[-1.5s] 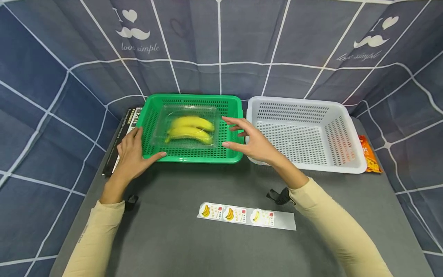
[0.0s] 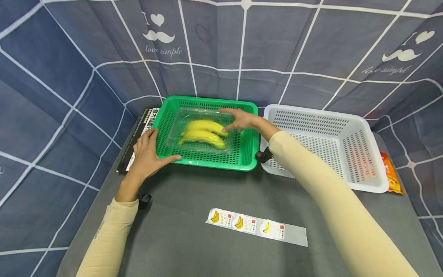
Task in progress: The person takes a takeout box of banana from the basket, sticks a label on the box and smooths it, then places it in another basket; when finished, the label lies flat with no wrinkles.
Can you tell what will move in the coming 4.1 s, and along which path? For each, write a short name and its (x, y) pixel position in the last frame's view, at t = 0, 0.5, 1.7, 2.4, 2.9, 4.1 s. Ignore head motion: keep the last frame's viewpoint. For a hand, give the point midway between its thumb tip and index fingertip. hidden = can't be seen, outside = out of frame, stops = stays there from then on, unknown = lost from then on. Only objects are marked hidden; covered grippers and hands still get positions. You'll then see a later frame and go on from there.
clear plastic box of bananas: (201, 132) (201, 132) (206, 122) (228, 136) (248, 193) (252, 208)
right hand: (218, 120) (217, 119) (230, 104) (262, 117) (284, 173) (280, 194)

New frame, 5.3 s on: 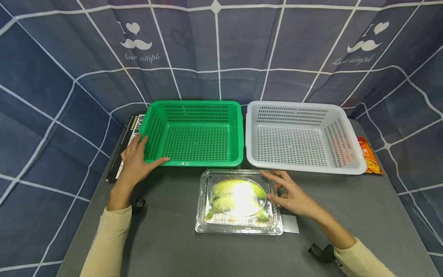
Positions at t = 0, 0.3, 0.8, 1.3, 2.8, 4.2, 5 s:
clear plastic box of bananas: (239, 202) (240, 201) (239, 201) (241, 202) (217, 199) (221, 196) (223, 198)
white label backing strip: (289, 224) (289, 224) (289, 224) (291, 226) (274, 221) (280, 198) (250, 198)
white banana label sticker: hidden hidden hidden hidden (267, 221) (272, 195) (243, 195)
left hand: (153, 147) (156, 148) (198, 198) (211, 222) (187, 218) (191, 216) (226, 199)
right hand: (264, 185) (268, 184) (278, 199) (281, 212) (277, 223) (286, 197) (255, 190)

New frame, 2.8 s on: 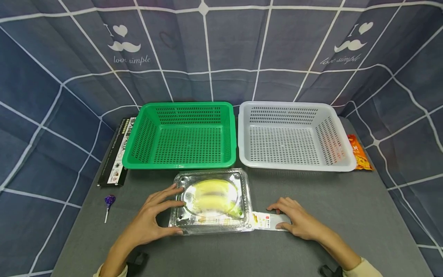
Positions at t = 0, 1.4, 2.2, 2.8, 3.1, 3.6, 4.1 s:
white label backing strip: (267, 221) (268, 199) (246, 198) stops
white banana label sticker: (262, 221) (265, 195) (236, 196) (233, 201) (232, 203) (232, 203) (217, 195)
left hand: (181, 221) (184, 219) (219, 200) (232, 197) (232, 201) (230, 202) (208, 190)
right hand: (271, 222) (278, 197) (248, 191) (243, 189) (243, 189) (243, 192) (259, 193)

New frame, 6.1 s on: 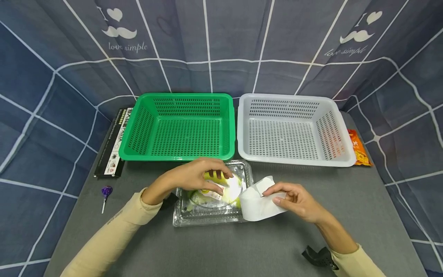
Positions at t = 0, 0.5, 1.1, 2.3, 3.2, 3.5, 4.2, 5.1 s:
white label backing strip: (258, 204) (256, 221) (247, 232) (247, 239) stops
left hand: (226, 189) (239, 226) (199, 238) (210, 206) (201, 201) (197, 198) (205, 190) (209, 182)
right hand: (270, 201) (274, 211) (283, 214) (273, 213) (255, 191) (234, 194) (228, 194) (226, 195)

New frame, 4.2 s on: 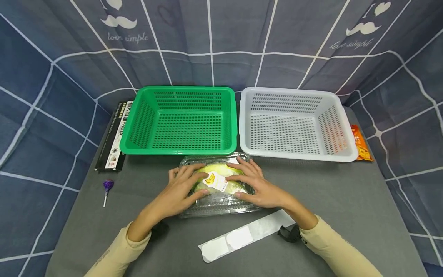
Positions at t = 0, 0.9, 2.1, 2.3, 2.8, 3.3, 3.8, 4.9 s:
left hand: (207, 185) (211, 177) (222, 173) (223, 174) (220, 177) (214, 180) (193, 179) (185, 188)
right hand: (230, 189) (228, 190) (227, 188) (226, 189) (225, 191) (225, 192) (249, 179) (334, 143)

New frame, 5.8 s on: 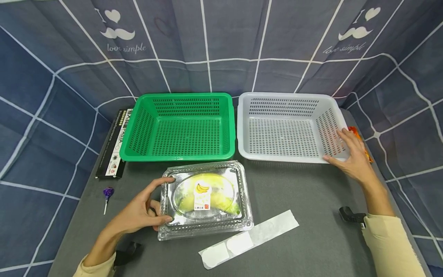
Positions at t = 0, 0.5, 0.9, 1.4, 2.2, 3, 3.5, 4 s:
clear plastic box of bananas: (206, 199) (211, 176) (230, 152) (263, 124) (287, 125) (286, 129) stops
white banana label sticker: (202, 196) (207, 171) (228, 144) (263, 116) (291, 116) (288, 120) stops
left hand: (167, 200) (169, 173) (192, 142) (233, 114) (268, 112) (268, 120) stops

